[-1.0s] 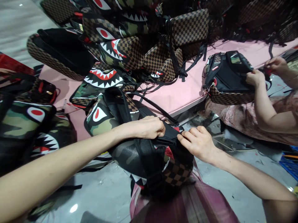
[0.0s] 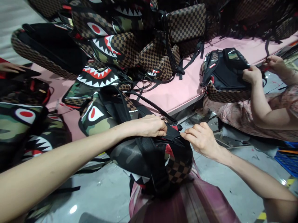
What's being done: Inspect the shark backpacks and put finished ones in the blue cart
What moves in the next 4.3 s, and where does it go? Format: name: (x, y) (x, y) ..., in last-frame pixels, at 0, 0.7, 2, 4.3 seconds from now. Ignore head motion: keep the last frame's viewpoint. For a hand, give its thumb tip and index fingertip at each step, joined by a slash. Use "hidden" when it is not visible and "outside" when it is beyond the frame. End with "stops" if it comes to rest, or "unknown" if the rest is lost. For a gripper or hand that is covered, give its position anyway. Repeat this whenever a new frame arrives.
right hand: (186, 135)/(182, 134) (185, 136)/(181, 135) (181, 138)/(180, 134) (173, 141)/(172, 141)

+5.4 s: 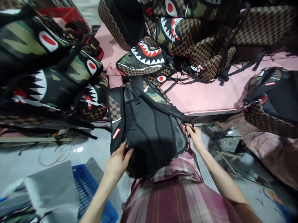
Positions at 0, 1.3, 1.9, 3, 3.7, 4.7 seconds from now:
camo and checkered shark backpack: (147, 129) (146, 124) (147, 125) (148, 124) (148, 130) (158, 121)
small black thread snips: (193, 126) (196, 128) (198, 131) (228, 128) (196, 124) (202, 132)
left hand: (131, 150)/(129, 143) (189, 134)/(191, 134) (186, 127)/(183, 130) (191, 142)/(196, 139) (126, 164)/(122, 171) (123, 145)/(122, 154)
right hand: (188, 125)/(186, 124) (190, 131)/(191, 134) (194, 134)/(196, 128) (227, 130)/(228, 127) (185, 122)/(189, 128) (196, 126)/(199, 133)

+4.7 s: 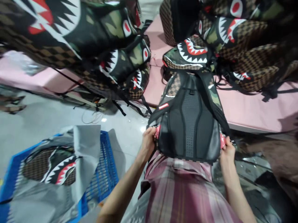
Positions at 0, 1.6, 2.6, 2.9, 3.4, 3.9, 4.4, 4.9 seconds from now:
camo and checkered shark backpack: (190, 118) (188, 121) (192, 113) (190, 109) (189, 104) (194, 103) (192, 108) (197, 111)
small black thread snips: (232, 144) (230, 157) (255, 99) (241, 96) (239, 97) (244, 100) (246, 102) (246, 104)
left hand: (156, 129)/(153, 135) (171, 141)/(171, 137) (169, 81)/(165, 79) (171, 80)/(169, 80) (217, 65)/(220, 63) (226, 65)/(218, 71) (218, 65)/(217, 66) (221, 97)/(217, 100)
right hand: (227, 135)/(227, 143) (221, 150)/(220, 151) (238, 99)/(235, 98) (232, 93)/(231, 99) (232, 97)/(231, 103) (241, 97)/(228, 104) (236, 101)/(227, 103) (237, 101)/(226, 106)

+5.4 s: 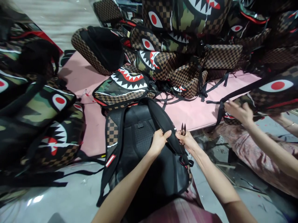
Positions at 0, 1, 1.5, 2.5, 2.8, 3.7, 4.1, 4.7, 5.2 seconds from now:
camo and checkered shark backpack: (145, 155) (145, 155) (145, 155) (145, 153) (145, 153) (146, 155) (147, 154) (148, 153) (151, 151)
small black thread snips: (183, 129) (183, 129) (183, 130) (180, 130) (181, 128) (190, 145) (185, 140) (181, 143) (188, 136)
left hand: (171, 131)/(170, 133) (171, 132)/(170, 133) (171, 132)/(171, 132) (170, 133)/(168, 135) (170, 133)/(169, 133) (176, 141)/(175, 137) (176, 146)/(173, 139) (173, 145)/(170, 141) (178, 145)/(174, 137)
right hand: (174, 134)/(179, 137) (174, 134)/(177, 137) (174, 136)/(178, 137) (173, 133)/(178, 136) (173, 133)/(177, 136) (180, 153)/(180, 149) (176, 144)/(180, 147) (175, 144)/(177, 147) (178, 144)/(180, 146)

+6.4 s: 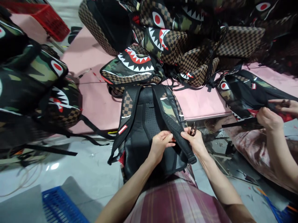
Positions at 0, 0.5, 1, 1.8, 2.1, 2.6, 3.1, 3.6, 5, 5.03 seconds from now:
camo and checkered shark backpack: (152, 130) (152, 132) (153, 133) (149, 118) (145, 112) (149, 114) (140, 112) (142, 128) (155, 133) (154, 133)
small black thread snips: (193, 130) (193, 130) (190, 135) (149, 83) (137, 67) (159, 67) (149, 69) (137, 70) (185, 135) (186, 135)
left hand: (175, 134)/(173, 135) (176, 136)/(176, 134) (179, 143)/(177, 151) (110, 75)/(112, 71) (106, 74)/(110, 70) (141, 81)/(141, 84) (121, 79)/(123, 85) (84, 130)/(101, 133) (133, 167)/(134, 163) (132, 168)/(133, 163)
right hand: (180, 133)/(182, 134) (180, 134)/(180, 133) (179, 136)/(181, 137) (125, 69)/(126, 69) (131, 68)/(134, 72) (152, 68)/(153, 73) (121, 75)/(123, 78) (130, 76)/(134, 80) (178, 140)/(182, 130) (179, 141)/(183, 131)

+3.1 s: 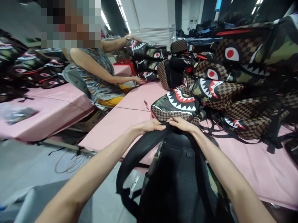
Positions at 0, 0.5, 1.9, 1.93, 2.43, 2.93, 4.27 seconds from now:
camo and checkered shark backpack: (178, 177) (176, 211) (188, 214) (187, 213) (188, 210) (188, 209) (185, 211)
small black thread snips: (197, 120) (185, 121) outside outside outside outside outside
left hand: (168, 130)/(168, 133) (121, 191)/(132, 193) outside outside outside outside unknown
right hand: (169, 125)/(169, 126) (177, 126)/(178, 127) outside outside outside outside outside

